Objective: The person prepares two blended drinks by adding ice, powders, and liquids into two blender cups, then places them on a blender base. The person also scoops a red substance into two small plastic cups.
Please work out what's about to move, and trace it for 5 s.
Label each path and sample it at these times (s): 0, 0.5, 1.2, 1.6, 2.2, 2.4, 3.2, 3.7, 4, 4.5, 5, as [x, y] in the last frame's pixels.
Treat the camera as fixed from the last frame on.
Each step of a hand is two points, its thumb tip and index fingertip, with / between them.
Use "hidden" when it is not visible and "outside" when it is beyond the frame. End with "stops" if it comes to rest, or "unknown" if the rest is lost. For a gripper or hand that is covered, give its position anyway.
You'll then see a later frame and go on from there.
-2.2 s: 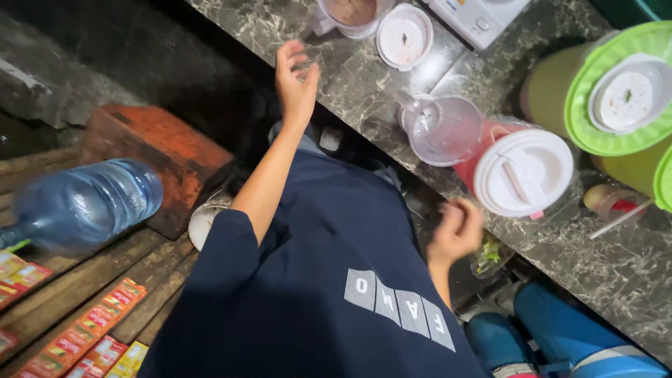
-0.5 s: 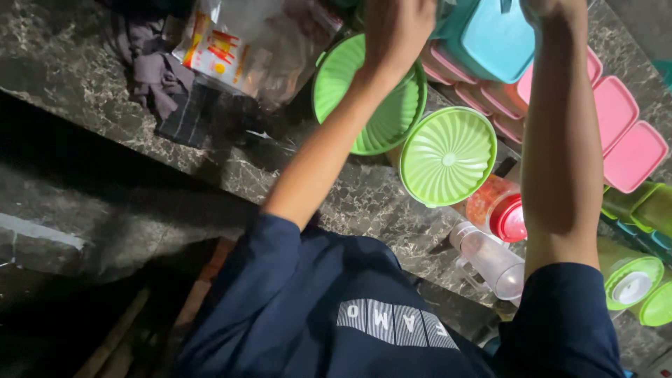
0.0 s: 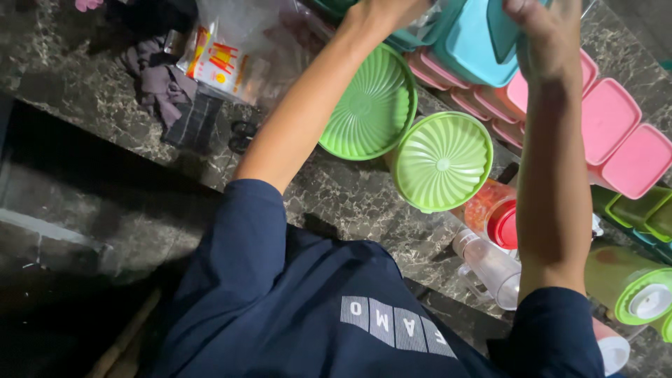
blue rectangular container lid: [504, 26] outside outside outside outside hidden hidden hidden hidden hidden hidden
small clear powder sachet: hidden hidden [295, 193] [307, 214] [410, 314] [448, 345] [459, 356] [539, 363] [573, 341] [556, 319] [555, 317]
right hand: [513, 7]/outside [432, 4]/outside outside [327, 242]/[300, 224] [421, 320]/[419, 314] [463, 356]/[462, 351] [473, 367]/[474, 365] [560, 375]/[546, 359] [586, 349]/[585, 339] [560, 321]/[567, 323] [557, 320]/[564, 322]

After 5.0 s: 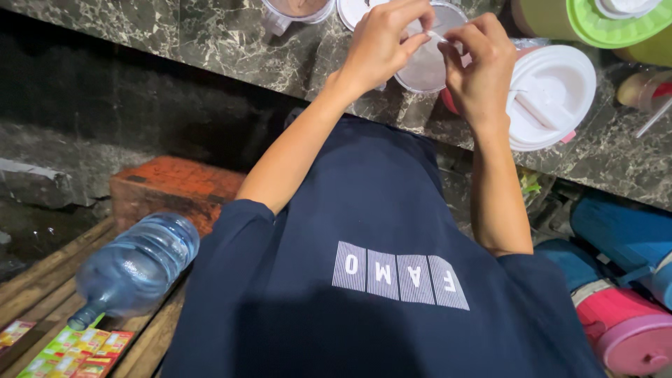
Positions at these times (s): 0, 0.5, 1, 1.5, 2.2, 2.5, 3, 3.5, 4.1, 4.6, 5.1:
small clear powder sachet: [435, 37] [428, 34] [427, 20] [452, 29] [475, 18] outside outside outside hidden hidden hidden
small clear powder sachet: hidden hidden hidden [372, 62] [329, 94] [359, 64] [367, 73] [374, 66] [365, 82] [374, 72] [392, 58]
left hand: [430, 35]/[427, 21] [423, 35]/[430, 19] [428, 27]/[428, 16] [394, 12]/[396, 8] [329, 68]/[334, 66] [344, 64]/[351, 47] [355, 63]/[361, 54] [367, 45]/[380, 48] [354, 89]/[356, 80] [368, 82]/[364, 82] [377, 41]/[383, 30]
right hand: [445, 46]/[451, 38] [427, 46]/[438, 32] [435, 36]/[437, 28] [448, 30]/[455, 28] [488, 13]/outside outside outside [376, 83]/[369, 66] [365, 77]/[366, 62] [374, 71]/[373, 82] [421, 60]/[408, 53]

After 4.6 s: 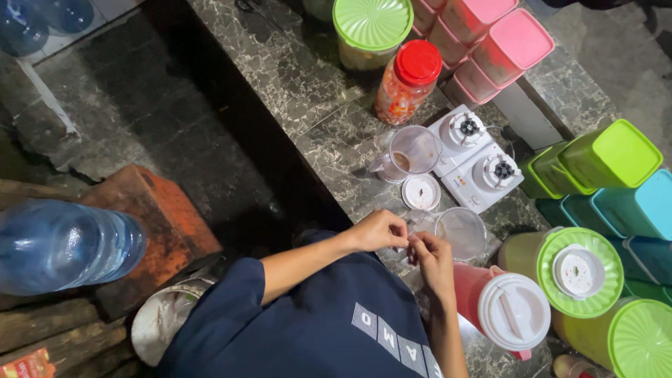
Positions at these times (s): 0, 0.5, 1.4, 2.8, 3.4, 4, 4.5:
clear blender cup with brown powder: [411, 153] [411, 153] [411, 153] [411, 153] [416, 166] [414, 183] [405, 193]
clear blender cup with white powder: [457, 234] [457, 234] [457, 234] [457, 234] [457, 234] [441, 226] [432, 237]
small clear powder sachet: [412, 237] [431, 236] [459, 242] [454, 228] [451, 232] [444, 230] [445, 240]
left hand: [405, 240]/[400, 239] [431, 220]/[437, 217] [458, 234]/[469, 228] [441, 212]/[448, 196] [405, 193]/[395, 182] [402, 233]/[404, 210] [410, 245]/[407, 232]
right hand: [413, 236]/[406, 243] [446, 249]/[439, 240] [460, 245]/[470, 240] [460, 235]/[463, 229] [447, 238]/[451, 234] [436, 229]/[441, 229] [440, 233]/[447, 228]

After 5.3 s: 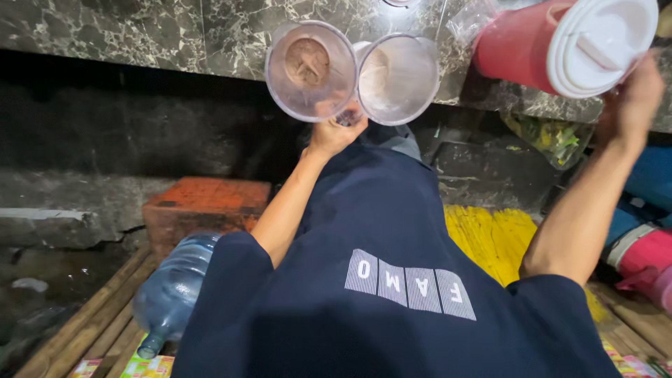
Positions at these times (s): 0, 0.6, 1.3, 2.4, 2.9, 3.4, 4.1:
clear blender cup with brown powder: [310, 71] [417, 137] [546, 72] [567, 68] [572, 50] [558, 51] [574, 36]
clear blender cup with white powder: [397, 79] [546, 170] [661, 93] outside outside outside outside
pink pitcher with white lid: [578, 44] [516, 16] stops
small white blender lid: hidden hidden outside [521, 6] stops
left hand: [367, 117]/[358, 112] [442, 178]/[435, 175] [547, 123]/[543, 114] [575, 97]/[564, 93] [578, 99]/[571, 93] [567, 106]/[560, 96] [579, 97]/[568, 93]
right hand: [646, 48]/[630, 64] [537, 76]/[539, 59] outside outside unknown

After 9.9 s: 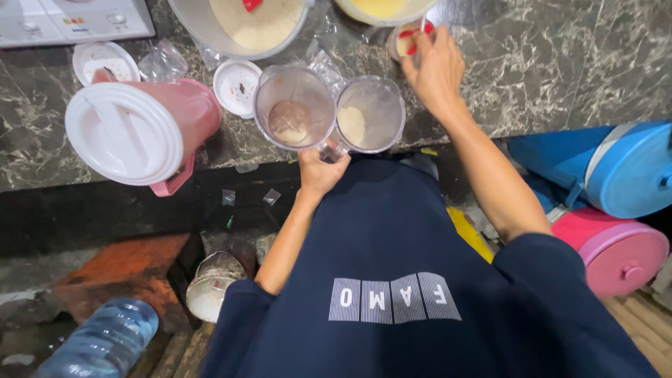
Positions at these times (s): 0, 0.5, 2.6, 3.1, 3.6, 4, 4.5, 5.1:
clear blender cup with brown powder: [294, 107] [309, 108] [298, 56] [285, 69] [281, 87] [299, 44] [291, 69] [340, 49]
clear blender cup with white powder: [369, 114] [382, 116] [383, 20] [362, 34] [352, 52] [388, 16] [368, 38] [414, 76]
red plastic scoop: [415, 37] [417, 36] outside outside outside outside outside outside
left hand: [345, 150]/[337, 152] [357, 152]/[349, 151] [372, 80]/[364, 88] [357, 90]/[347, 93] [349, 105]/[340, 110] [374, 80]/[364, 87] [361, 93]/[352, 100] [381, 108]/[370, 111]

